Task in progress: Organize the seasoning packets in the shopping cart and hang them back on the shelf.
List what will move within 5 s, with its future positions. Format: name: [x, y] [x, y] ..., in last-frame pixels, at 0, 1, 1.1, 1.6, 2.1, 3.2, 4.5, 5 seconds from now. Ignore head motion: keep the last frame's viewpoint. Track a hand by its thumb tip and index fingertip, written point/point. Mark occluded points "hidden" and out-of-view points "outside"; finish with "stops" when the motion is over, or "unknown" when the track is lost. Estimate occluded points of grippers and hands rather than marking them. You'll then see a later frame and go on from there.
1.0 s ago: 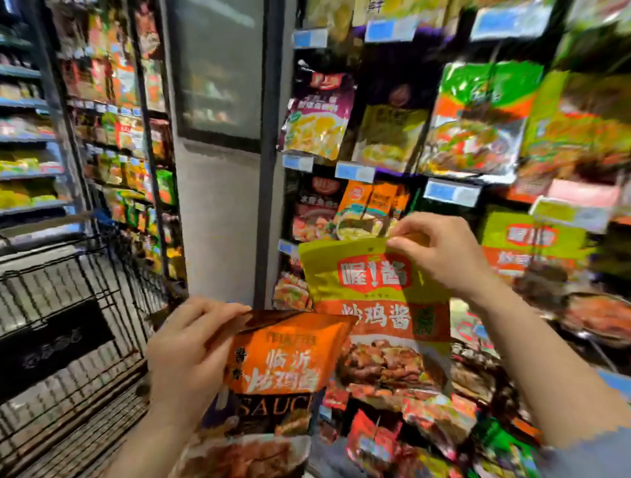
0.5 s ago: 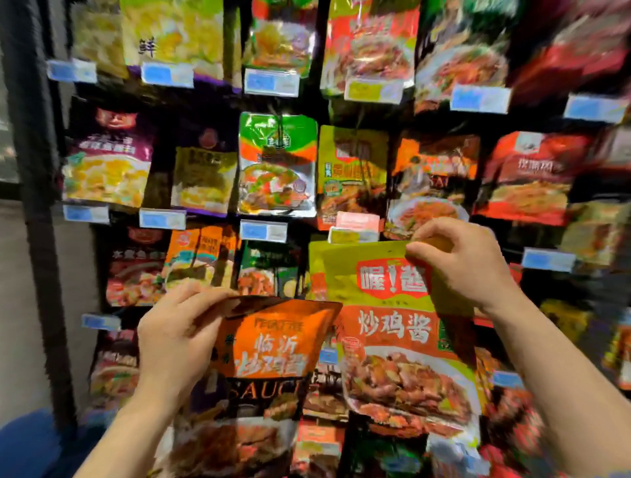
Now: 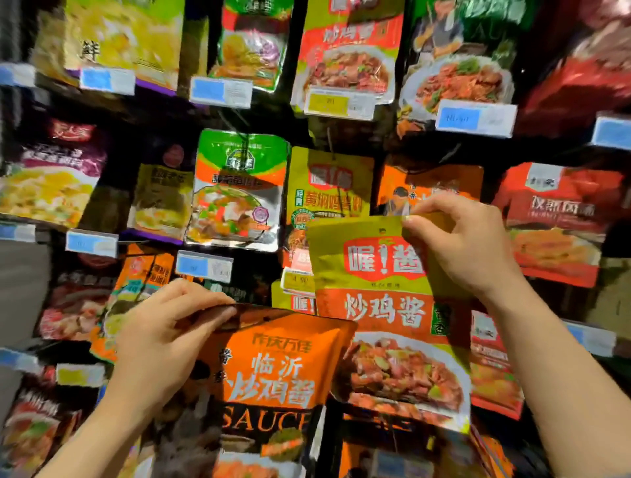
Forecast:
yellow-green and red chicken sauce packet: [389, 323] [298, 196] [297, 195] [296, 200] [317, 199] [311, 207] [319, 197] [319, 197]
orange and black chicken sauce packets: [258, 414] [227, 283] [229, 282] [237, 283] [252, 270] [256, 294] [355, 372] [392, 393]
left hand: [237, 311]/[235, 304] [211, 212]/[214, 203] [215, 213]/[218, 204] [233, 210]/[227, 200] [248, 193]/[252, 183] [252, 224]/[251, 216] [342, 276]/[345, 268] [368, 290]/[369, 283]
right hand: [403, 214]/[407, 219] [347, 123]/[350, 135] [347, 122]/[352, 134] [336, 124]/[338, 131] [348, 128]/[349, 120] [306, 208]/[319, 181] [402, 300]/[400, 295] [453, 314]/[450, 312]

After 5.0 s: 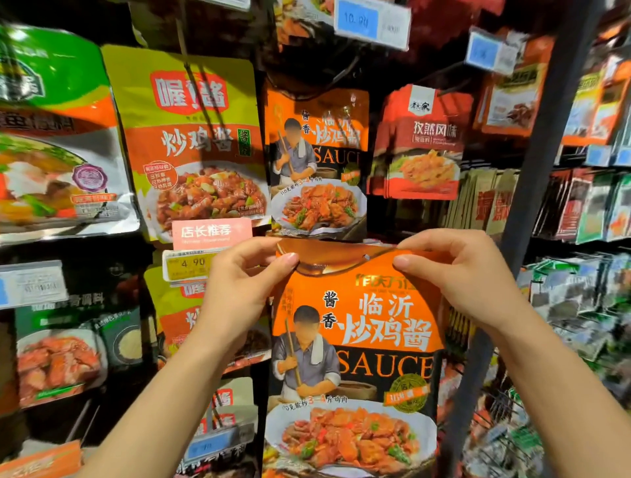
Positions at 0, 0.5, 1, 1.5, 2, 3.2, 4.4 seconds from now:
orange and black chicken sauce packets: [355, 363] [346, 214] [341, 156] [340, 158] [340, 155] [350, 166] [327, 171]
left hand: [294, 255]/[295, 247] [299, 74]/[272, 30] [308, 17]/outside [305, 26]/[280, 9] [302, 21]/[291, 12] [292, 44]/[319, 35] [323, 172]/[287, 114]
right hand: [393, 257]/[394, 257] [389, 103]/[431, 70] [379, 63]/[412, 49] [376, 66]/[400, 38] [375, 61]/[400, 33] [377, 68]/[405, 32] [334, 165]/[362, 137]

